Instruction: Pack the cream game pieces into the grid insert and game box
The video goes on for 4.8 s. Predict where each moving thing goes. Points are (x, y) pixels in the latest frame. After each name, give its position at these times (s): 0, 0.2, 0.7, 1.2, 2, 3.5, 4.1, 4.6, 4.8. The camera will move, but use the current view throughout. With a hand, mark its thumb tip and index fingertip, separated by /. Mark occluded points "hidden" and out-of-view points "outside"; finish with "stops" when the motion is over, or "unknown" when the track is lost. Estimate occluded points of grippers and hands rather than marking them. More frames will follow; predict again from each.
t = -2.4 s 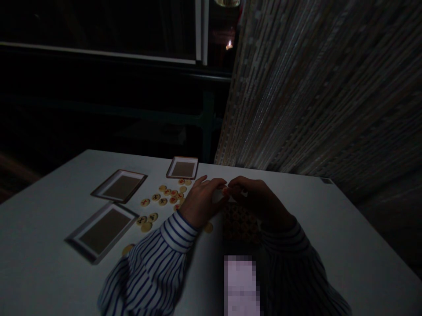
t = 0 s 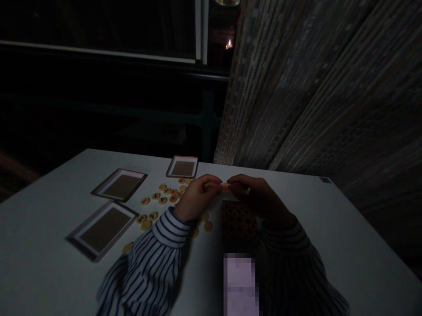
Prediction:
left hand: (223, 186)/(222, 184) (224, 187)/(223, 184) (229, 190)/(226, 186) (228, 189)/(228, 187) (227, 192)/(226, 188) (216, 198)/(217, 193) stops
right hand: (232, 188)/(227, 185) (231, 190)/(227, 186) (232, 192)/(226, 187) (232, 196)/(226, 190) (231, 196)/(227, 192) (227, 208)/(229, 209) (228, 211)/(228, 210) stops

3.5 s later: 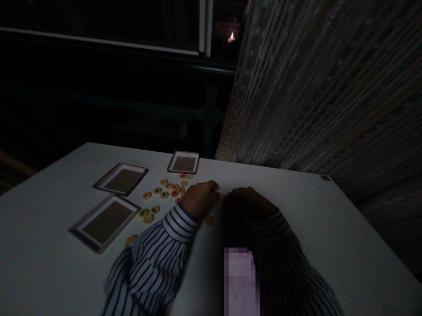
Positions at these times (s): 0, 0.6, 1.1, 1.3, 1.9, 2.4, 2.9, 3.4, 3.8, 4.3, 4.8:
left hand: (218, 193)/(219, 189) (218, 194)/(219, 190) (219, 195)/(219, 191) (219, 195)/(219, 191) (218, 194)/(219, 191) (217, 194)/(217, 191) (217, 195)/(217, 193) (217, 195)/(217, 192) (213, 191)/(214, 190) (175, 174)/(177, 173) (168, 184)/(171, 178)
right hand: (228, 203)/(230, 205) (229, 207)/(229, 205) (230, 206)/(229, 205) (230, 206)/(229, 206) (229, 207)/(229, 206) (236, 198)/(235, 197) (237, 192)/(237, 193) (236, 188)/(236, 188) (234, 185)/(232, 183) (225, 187)/(222, 184) (207, 197)/(204, 189)

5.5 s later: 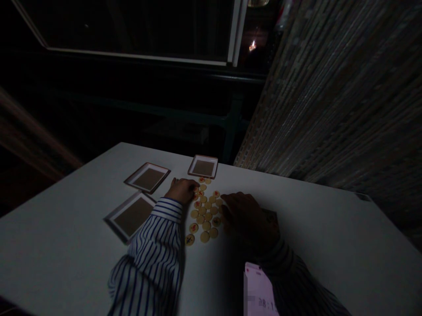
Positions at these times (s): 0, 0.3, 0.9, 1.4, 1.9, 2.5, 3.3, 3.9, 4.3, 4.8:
round cream game piece with red character: (196, 190) (197, 189) (196, 179) (205, 174) (230, 182) (249, 190) (255, 191) (255, 191) (251, 189) (255, 191)
left hand: (191, 192)/(199, 187) (194, 192)/(199, 186) (197, 180)/(199, 175) (207, 176)/(206, 165) (231, 186)/(233, 173) (249, 194)/(250, 181) (252, 195)/(252, 184) (253, 192)/(251, 190) (249, 187)/(247, 183) (252, 188)/(251, 185)
right hand: (226, 208)/(221, 198) (225, 208)/(222, 199) (227, 208)/(222, 198) (234, 200)/(230, 192) (250, 193)/(247, 184) (261, 193)/(257, 190) stops

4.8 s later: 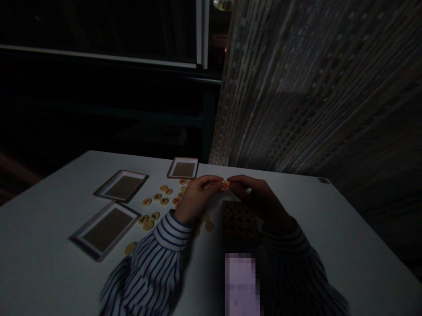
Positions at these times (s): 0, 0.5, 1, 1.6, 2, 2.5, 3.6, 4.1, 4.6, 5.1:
round cream game piece with red character: (226, 185) (226, 186) (225, 186) (226, 188) (226, 187) (226, 191) (228, 194) hidden hidden hidden
left hand: (224, 183)/(224, 180) (223, 183)/(224, 182) (223, 184)/(224, 181) (224, 186)/(224, 185) (225, 187)/(225, 183) (226, 188)/(228, 187) (220, 192)/(221, 187) (218, 195)/(220, 189) stops
right hand: (232, 187)/(227, 183) (233, 188)/(226, 184) (233, 188)/(227, 182) (233, 190)/(226, 186) (231, 192)/(225, 185) (227, 197)/(224, 188) (228, 196)/(227, 192) (230, 201)/(231, 202) (227, 203)/(232, 205) (229, 205)/(231, 205)

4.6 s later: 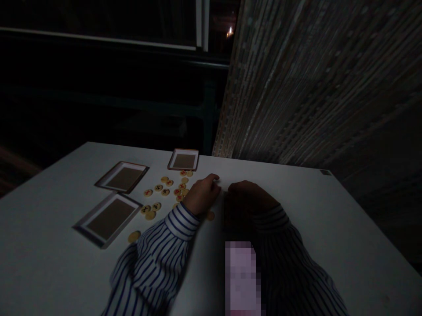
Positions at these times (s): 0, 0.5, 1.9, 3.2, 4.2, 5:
left hand: (219, 187)/(221, 180) (220, 187)/(221, 180) (220, 190)/(220, 184) (220, 192)/(221, 185) (219, 191)/(220, 184) (228, 198)/(229, 189)
right hand: (229, 194)/(233, 196) (230, 195)/(232, 196) (230, 195)/(231, 195) (231, 196)/(232, 196) (235, 193)/(235, 190) (260, 201)/(255, 195)

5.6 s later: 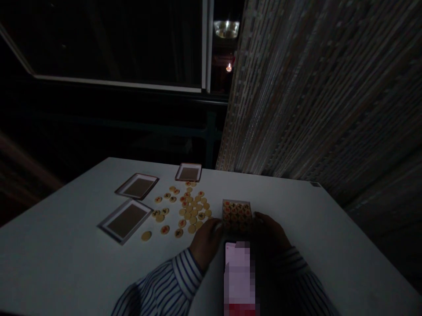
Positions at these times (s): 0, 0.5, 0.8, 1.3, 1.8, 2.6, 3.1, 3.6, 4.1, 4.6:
left hand: (221, 229)/(223, 222) (223, 233)/(226, 225) (225, 234)/(229, 225) (228, 235)/(231, 226) (229, 236)/(231, 226) (227, 236)/(230, 226) (215, 227)/(218, 219) (183, 193)/(184, 188) (177, 196)/(182, 191) (177, 197)/(181, 191)
right hand: (257, 219)/(253, 213) (254, 220)/(249, 216) (254, 221)/(250, 216) (253, 221)/(249, 216) (254, 222)/(250, 216) (254, 222)/(251, 215) (255, 215)/(253, 211) (238, 205)/(236, 203) (208, 195)/(206, 194) (188, 195)/(189, 192)

